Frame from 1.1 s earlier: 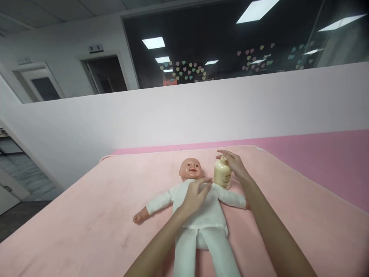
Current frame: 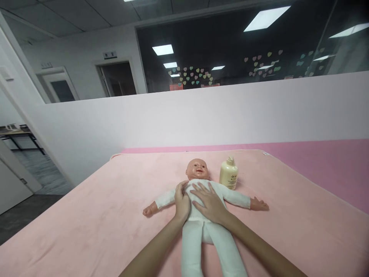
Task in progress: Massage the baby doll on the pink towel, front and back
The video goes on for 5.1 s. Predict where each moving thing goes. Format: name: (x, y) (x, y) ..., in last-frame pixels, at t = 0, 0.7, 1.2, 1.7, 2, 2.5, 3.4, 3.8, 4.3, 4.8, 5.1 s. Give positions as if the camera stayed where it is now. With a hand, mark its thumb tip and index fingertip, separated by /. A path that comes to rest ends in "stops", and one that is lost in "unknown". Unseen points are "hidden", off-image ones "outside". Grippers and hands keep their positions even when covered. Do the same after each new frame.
left hand: (186, 196)/(188, 183) (212, 207)/(217, 196) (191, 188)/(193, 182) (193, 190)/(194, 181) (212, 214)/(223, 214) (197, 194)/(195, 181) (207, 214)/(219, 218) (208, 203)/(212, 192) (189, 192)/(192, 183) (205, 204)/(210, 201) (205, 201)/(205, 188)
right hand: (194, 202)/(190, 192) (217, 190)/(211, 189) (201, 208)/(188, 200) (203, 194)/(210, 183) (216, 189)/(213, 182) (206, 201)/(200, 200) (215, 188)/(211, 183) (216, 193)/(212, 193) (197, 206)/(190, 197) (209, 190)/(207, 184) (218, 198)/(212, 197)

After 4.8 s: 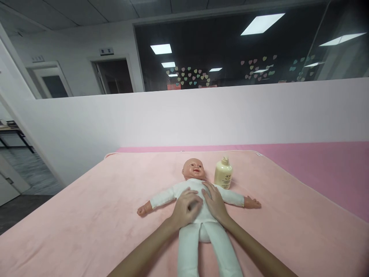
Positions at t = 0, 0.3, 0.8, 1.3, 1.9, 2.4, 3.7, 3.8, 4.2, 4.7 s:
left hand: (199, 203)/(204, 201) (200, 200)/(200, 187) (184, 193)/(191, 188) (204, 215)/(219, 217) (196, 196)/(197, 183) (177, 199)/(171, 186) (146, 190)/(149, 194) stops
right hand: (204, 190)/(202, 184) (212, 197)/(206, 196) (195, 200)/(190, 190) (215, 187)/(209, 186) (198, 197)/(195, 194) (210, 198)/(216, 188) (243, 191)/(243, 203) stops

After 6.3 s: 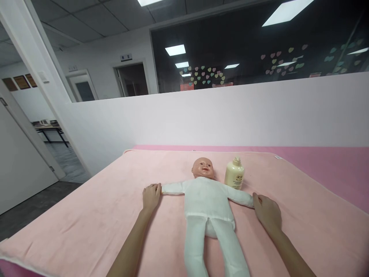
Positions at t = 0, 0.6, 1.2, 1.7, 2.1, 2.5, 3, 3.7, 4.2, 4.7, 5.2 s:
left hand: (160, 184)/(161, 189) (159, 184)/(161, 189) (159, 185)/(161, 189) (159, 185)/(161, 189) (159, 185)/(161, 189) (159, 185)/(161, 189) (159, 184)/(161, 190) (159, 185)/(160, 188) (159, 186)/(160, 190) (159, 183)/(160, 190) (184, 186)/(170, 174)
right hand: (254, 195)/(255, 207) (254, 195)/(255, 207) (254, 195)/(255, 207) (254, 195)/(255, 206) (253, 195)/(254, 205) (253, 196)/(253, 205) (253, 195)/(254, 206) (254, 193)/(255, 206) (260, 194)/(260, 194) (245, 191)/(245, 186) (223, 193)/(225, 180)

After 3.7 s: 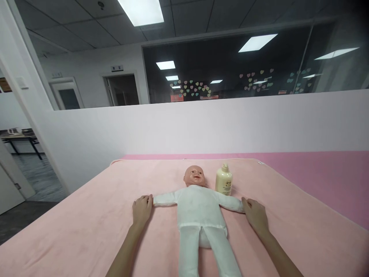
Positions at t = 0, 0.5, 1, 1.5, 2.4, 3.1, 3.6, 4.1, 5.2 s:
left hand: (150, 197)/(152, 201) (150, 198)/(152, 203) (151, 195)/(151, 203) (177, 196)/(163, 185) (178, 203)/(183, 186) (179, 203)/(184, 186) unknown
right hand: (243, 198)/(246, 211) (249, 199)/(248, 199) (235, 197)/(235, 192) (215, 201)/(217, 187) (215, 199)/(216, 182) (215, 203)/(207, 187) (231, 196)/(233, 195) (235, 197)/(236, 196) (233, 199)/(241, 200)

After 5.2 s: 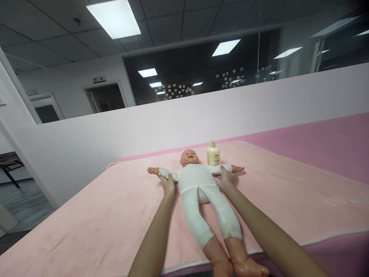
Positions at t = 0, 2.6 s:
right hand: (222, 166)/(229, 168) (211, 172)/(203, 163)

